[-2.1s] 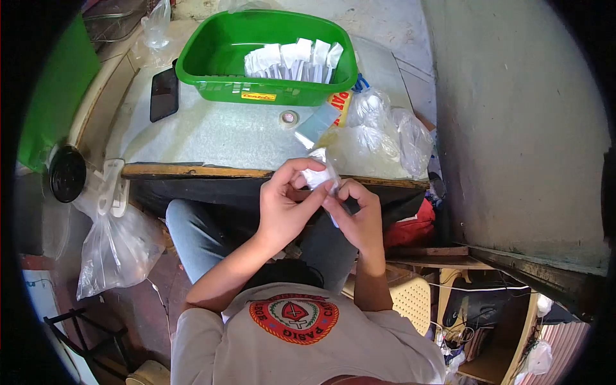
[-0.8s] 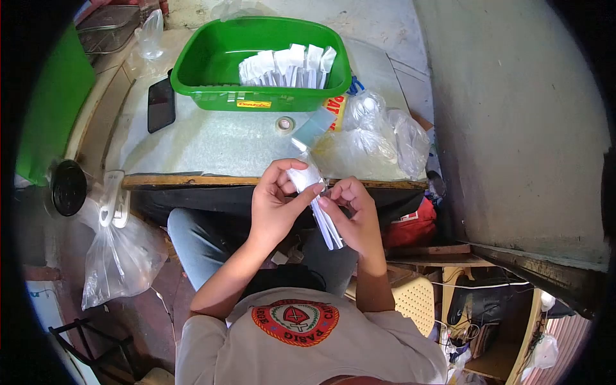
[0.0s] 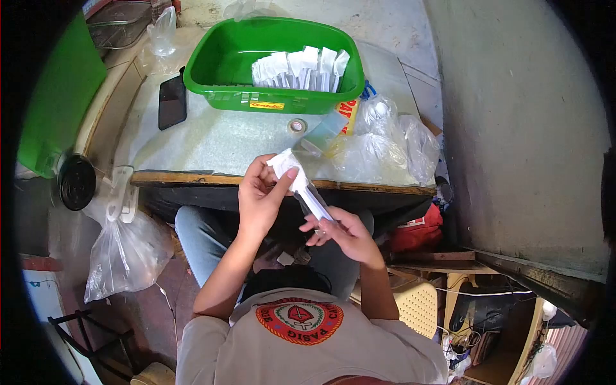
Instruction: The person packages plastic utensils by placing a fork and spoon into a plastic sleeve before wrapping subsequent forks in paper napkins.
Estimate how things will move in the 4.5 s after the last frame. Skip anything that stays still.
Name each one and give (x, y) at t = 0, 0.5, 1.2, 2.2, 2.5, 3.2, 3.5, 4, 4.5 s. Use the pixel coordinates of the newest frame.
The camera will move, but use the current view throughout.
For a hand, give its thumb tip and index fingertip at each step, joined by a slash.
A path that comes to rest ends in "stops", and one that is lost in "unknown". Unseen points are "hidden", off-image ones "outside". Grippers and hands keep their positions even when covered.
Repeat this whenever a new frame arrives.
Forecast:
plastic sleeve with napkin-wrapped utensils: (304, 190) (308, 194) (303, 195) (312, 197) (311, 203) (296, 228) (328, 137) (324, 57) (316, 66)
left hand: (293, 172)/(286, 158) (275, 162)/(282, 160) (270, 161)/(277, 159) (293, 187)/(293, 175) (288, 195)/(288, 183) (286, 221)/(277, 195) (275, 242)/(264, 216) (258, 258)/(247, 239) (265, 258)/(258, 238)
right hand: (326, 216)/(312, 212) (333, 218)/(323, 213) (336, 216)/(326, 202) (351, 204)/(344, 201) (351, 207)/(345, 205) (292, 219)/(293, 202) (337, 126)/(338, 111) (328, 40)/(334, 41) (358, 63)/(361, 59)

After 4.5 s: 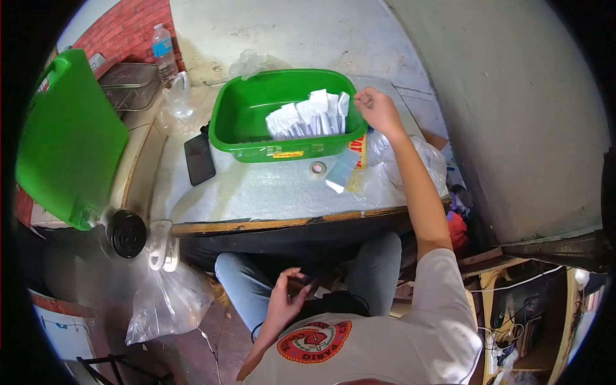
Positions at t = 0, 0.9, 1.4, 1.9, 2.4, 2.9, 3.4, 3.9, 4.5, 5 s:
white paper napkin: hidden (375, 112) (375, 109) (362, 233) (357, 261) (357, 254) (355, 256) stops
left hand: (308, 288)/(299, 271) (331, 283)/(330, 275) (325, 288)/(323, 279) (332, 249)/(332, 242) (353, 243)/(358, 236) (347, 242)/(352, 243) (341, 235)/(351, 237) (341, 244)/(350, 231) (340, 247)/(349, 231) (340, 252)/(351, 236)
right hand: (357, 103)/(359, 98) (387, 151)/(387, 146) (382, 113)/(381, 106) (383, 224)/(384, 218) (364, 243)/(365, 235) (366, 236)/(363, 226) (366, 233)/(369, 227) (357, 229)/(360, 226) (353, 235)/(357, 230) (353, 235)/(357, 232)

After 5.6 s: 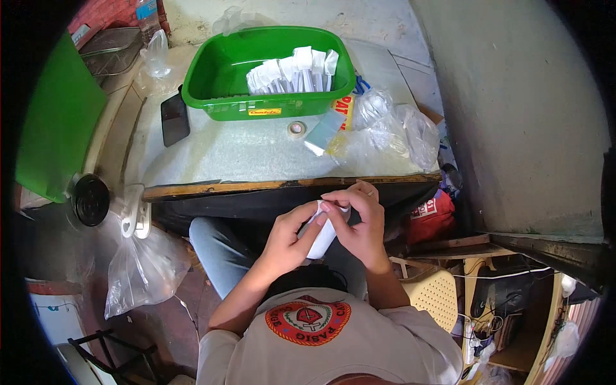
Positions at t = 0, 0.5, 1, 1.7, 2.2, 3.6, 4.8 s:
white paper napkin: (322, 233) (321, 230) (318, 232) (317, 237) (316, 232) (317, 226) (312, 223)
left hand: (323, 219)/(328, 205) (318, 215)/(325, 208) (315, 212)/(316, 209) (316, 213)/(315, 210) (314, 211)/(313, 207) (314, 210)/(312, 202) (304, 202)/(304, 197)

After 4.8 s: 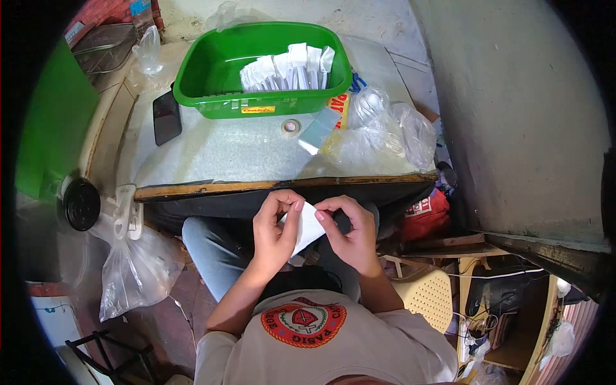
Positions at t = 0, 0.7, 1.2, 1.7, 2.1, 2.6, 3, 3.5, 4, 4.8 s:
right hand: (320, 213)/(321, 207) (318, 213)/(322, 205) (318, 213)/(322, 205) (322, 221)/(332, 213) (320, 221)/(332, 211) (320, 219)/(330, 211) (323, 216)/(332, 209) (324, 214)/(333, 213) (328, 207)/(336, 206) (317, 218)/(315, 206)

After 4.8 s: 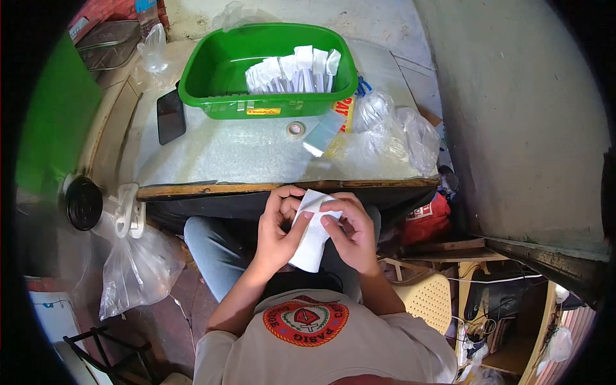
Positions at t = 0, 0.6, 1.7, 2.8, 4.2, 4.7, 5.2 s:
white paper napkin: (314, 233) (319, 233) (327, 239) (332, 208) (316, 210) (317, 214) (314, 216)
left hand: (307, 208)/(300, 195) (311, 216)/(300, 193) (322, 240)/(332, 220) (322, 215)/(325, 185) (309, 219)/(303, 185) (307, 224)/(302, 190) (307, 227)/(300, 193)
right hand: (322, 221)/(320, 209) (328, 219)/(328, 209) (334, 221)/(329, 199) (340, 210)/(335, 192) (337, 213)/(333, 203) (330, 230)/(326, 208) (327, 218)/(321, 197)

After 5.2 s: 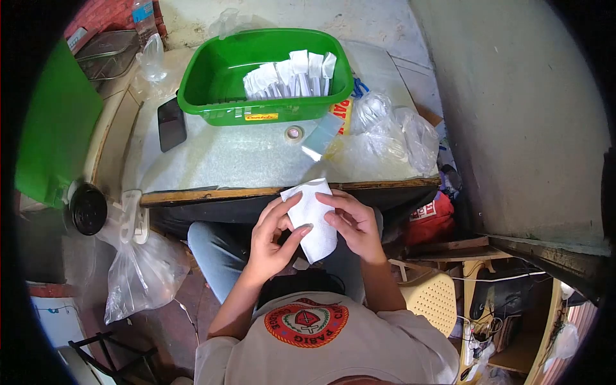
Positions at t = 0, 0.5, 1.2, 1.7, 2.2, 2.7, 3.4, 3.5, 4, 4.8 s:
right hand: (325, 220)/(318, 200) (332, 215)/(328, 191) (331, 212)/(323, 197) (331, 220)/(327, 198) (335, 226)/(326, 214) (335, 235)/(326, 219) (337, 246)/(325, 227) (337, 246)/(325, 228) (341, 253)/(327, 232) (338, 242)/(328, 209)

